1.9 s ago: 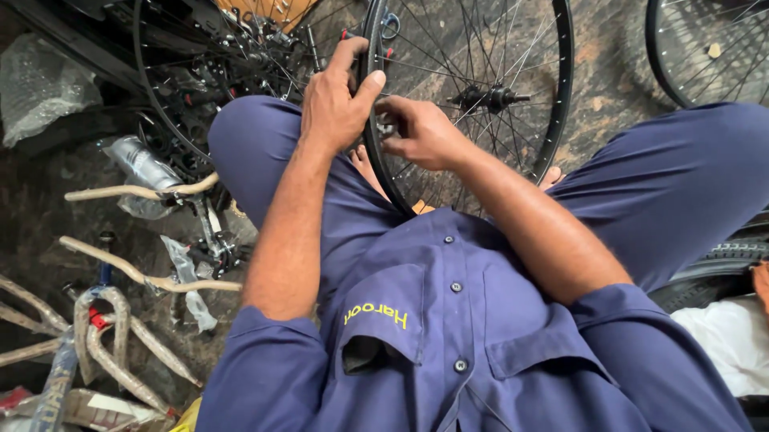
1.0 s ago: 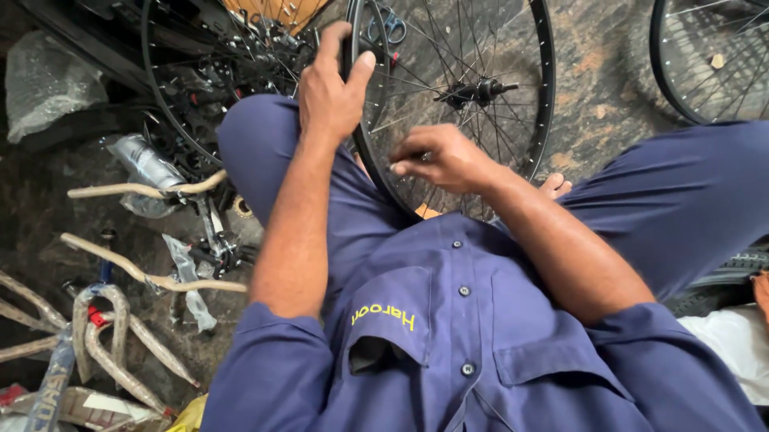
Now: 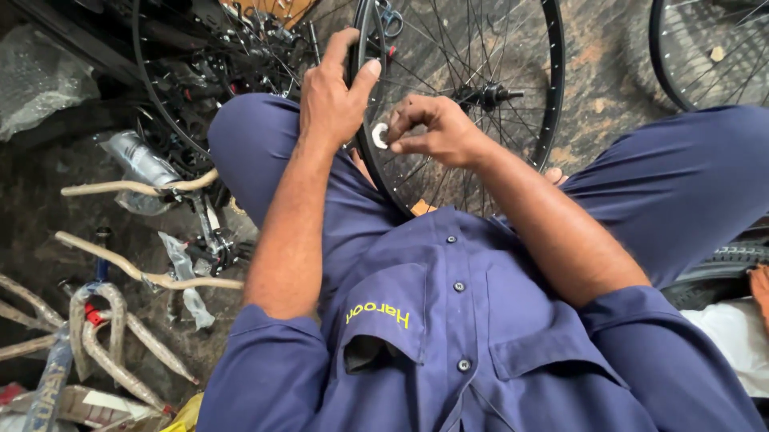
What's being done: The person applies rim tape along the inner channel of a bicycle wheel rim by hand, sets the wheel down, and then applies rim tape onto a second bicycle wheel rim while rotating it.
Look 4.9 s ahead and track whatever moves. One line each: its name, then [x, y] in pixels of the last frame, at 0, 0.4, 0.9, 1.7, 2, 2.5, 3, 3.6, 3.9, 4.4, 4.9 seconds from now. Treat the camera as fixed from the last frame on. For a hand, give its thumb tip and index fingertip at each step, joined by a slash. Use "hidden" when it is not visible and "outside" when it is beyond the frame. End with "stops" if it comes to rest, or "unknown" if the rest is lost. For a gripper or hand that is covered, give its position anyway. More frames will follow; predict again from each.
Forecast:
small round silver spoke wrench: [381, 136] [382, 135] [388, 139] [386, 136] [388, 137] [384, 137] [395, 163] [382, 134] [388, 135] [384, 134] [389, 140]
left hand: [374, 62]/[358, 34] [376, 63]/[359, 33] [379, 64]/[361, 34] [375, 65]/[358, 36] [379, 66]/[362, 35] [379, 66]/[361, 34] [380, 59]/[362, 18] [377, 68]/[360, 38] [380, 65]/[364, 35] [377, 68]/[361, 37] [382, 68]/[369, 39]
right hand: [388, 147]/[394, 131] [388, 149]/[390, 130] [386, 154]/[380, 128] [389, 155]/[382, 126] [387, 153]/[383, 118] [389, 145]/[381, 128] [404, 179]/[402, 161] [386, 137]/[383, 131] [385, 152]/[380, 126] [392, 149]/[394, 132] [388, 154]/[394, 125]

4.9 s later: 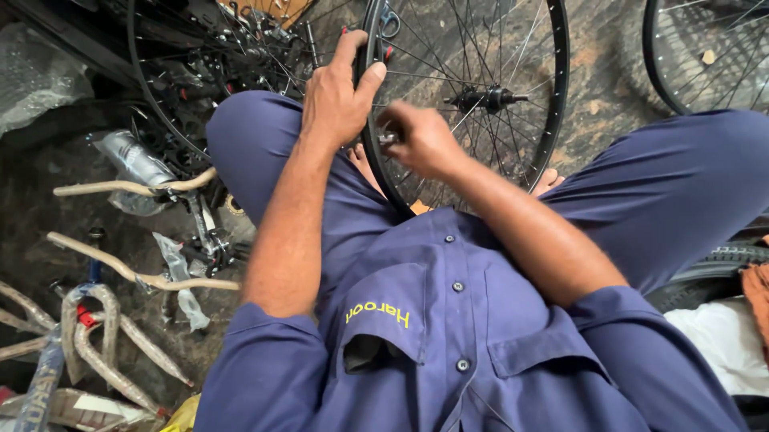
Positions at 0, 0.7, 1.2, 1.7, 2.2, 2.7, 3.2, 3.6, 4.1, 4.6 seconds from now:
small round silver spoke wrench: [387, 137] [387, 135] [384, 128] [383, 134] [403, 108] [383, 117] [390, 124] [391, 120] [385, 117] [391, 121]
left hand: [381, 63]/[367, 33] [380, 63]/[365, 30] [374, 61]/[358, 29] [378, 50]/[360, 17] [379, 63]/[362, 28] [377, 60]/[362, 28] [384, 62]/[370, 29] stops
right hand: [386, 151]/[392, 121] [385, 149]/[387, 120] [392, 146]/[384, 123] [383, 148]/[378, 129] [405, 130]/[409, 113] [383, 131]/[383, 108] [387, 134]/[384, 108] [388, 142]/[385, 109] [391, 127]/[399, 112] [389, 138]/[393, 104]

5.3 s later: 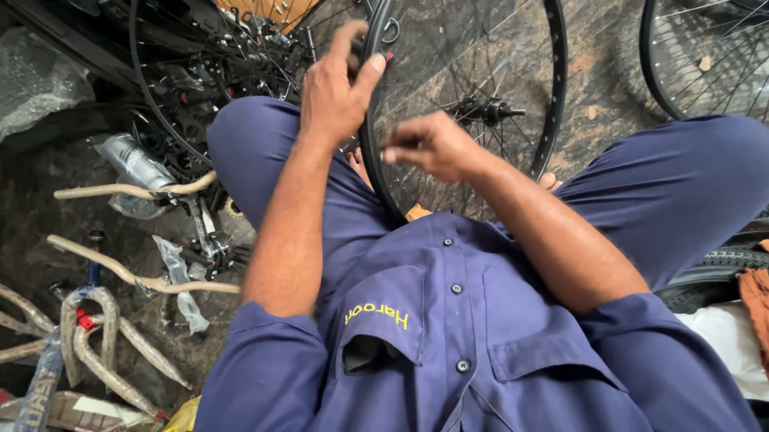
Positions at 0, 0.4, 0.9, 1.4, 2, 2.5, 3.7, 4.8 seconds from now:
black spoked bicycle wheel: [472, 108] [461, 97] [457, 101] [464, 102] stops
small round silver spoke wrench: [386, 155] [398, 161] [376, 151] [381, 149] [384, 150] [380, 141] [377, 141] [384, 149]
left hand: [379, 57]/[364, 25] [367, 63]/[348, 29] [367, 66]/[349, 33] [369, 71]/[358, 40] [375, 64]/[361, 29] [371, 61]/[356, 26] [370, 65]/[360, 31] [376, 66]/[365, 31]

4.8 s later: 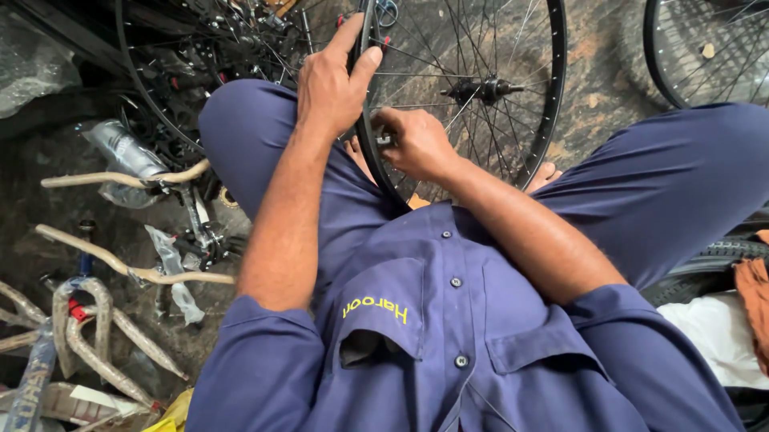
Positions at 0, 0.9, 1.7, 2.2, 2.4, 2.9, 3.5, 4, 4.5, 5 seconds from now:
small round silver spoke wrench: [383, 138] [389, 165] [383, 135] [384, 135] [379, 132] [385, 135] [380, 133] [382, 137] [387, 140] [394, 149]
left hand: [376, 51]/[364, 14] [367, 50]/[348, 7] [370, 61]/[352, 20] [373, 61]/[357, 18] [372, 60]/[355, 16] [376, 60]/[362, 18] [376, 63]/[359, 19] [376, 63]/[359, 20] [381, 68]/[366, 23] [386, 48]/[369, 5]
right hand: [381, 150]/[378, 124] [389, 173]/[388, 161] [376, 146]/[375, 119] [376, 151]/[371, 123] [383, 146]/[388, 127] [382, 147]/[382, 119] [386, 142]/[394, 128] [385, 146]/[378, 128] [380, 146]/[384, 127] [395, 154]/[392, 142]

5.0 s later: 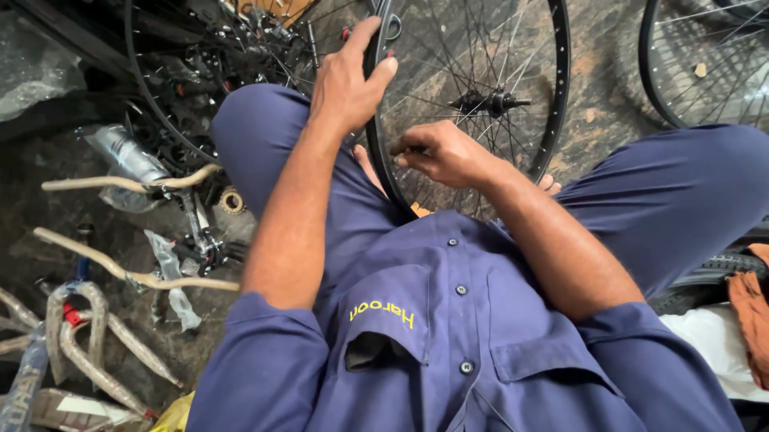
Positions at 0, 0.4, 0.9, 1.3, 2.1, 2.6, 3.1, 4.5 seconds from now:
small round silver spoke wrench: [398, 158] [389, 131] [392, 138] [394, 138] [393, 132] stops
left hand: [391, 61]/[375, 19] [383, 74]/[369, 43] [388, 77]/[374, 45] [389, 76]/[374, 41] [389, 75]/[375, 40] [383, 77]/[370, 40] [390, 74]/[376, 38] [385, 79]/[369, 41]
right hand: [398, 164]/[395, 152] [387, 136]/[386, 121] [387, 151]/[384, 123] [386, 152]/[383, 128] [390, 150]/[387, 123] [393, 142]/[399, 129] [389, 151]/[393, 122] [396, 139]/[388, 126]

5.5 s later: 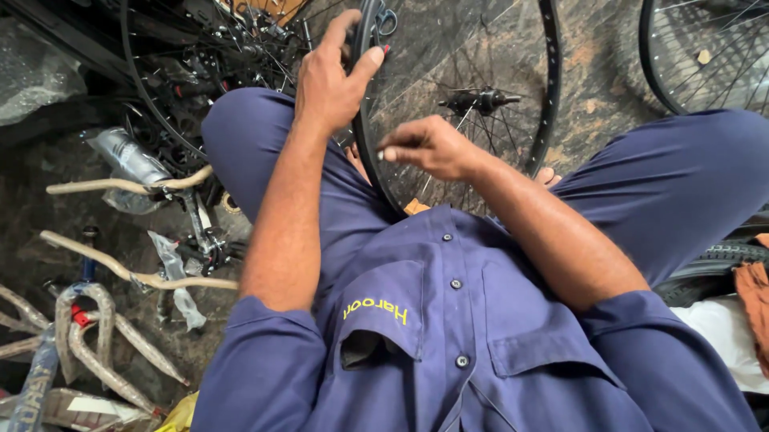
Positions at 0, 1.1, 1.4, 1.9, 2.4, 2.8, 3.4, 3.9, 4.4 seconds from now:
small round silver spoke wrench: [382, 155] [384, 125] [382, 124] [385, 124] [380, 118] [387, 126] [383, 121] stops
left hand: [377, 53]/[354, 14] [368, 53]/[359, 31] [369, 52]/[360, 31] [377, 56]/[365, 30] [371, 57]/[361, 35] [378, 57]/[364, 32] stops
right hand: [388, 156]/[382, 149] [379, 138]/[376, 112] [381, 139]/[390, 116] [377, 143]/[377, 114] [387, 135]/[387, 114] [384, 147]/[376, 112] [388, 139]/[397, 120] [388, 131]/[398, 119] [384, 136]/[392, 117]

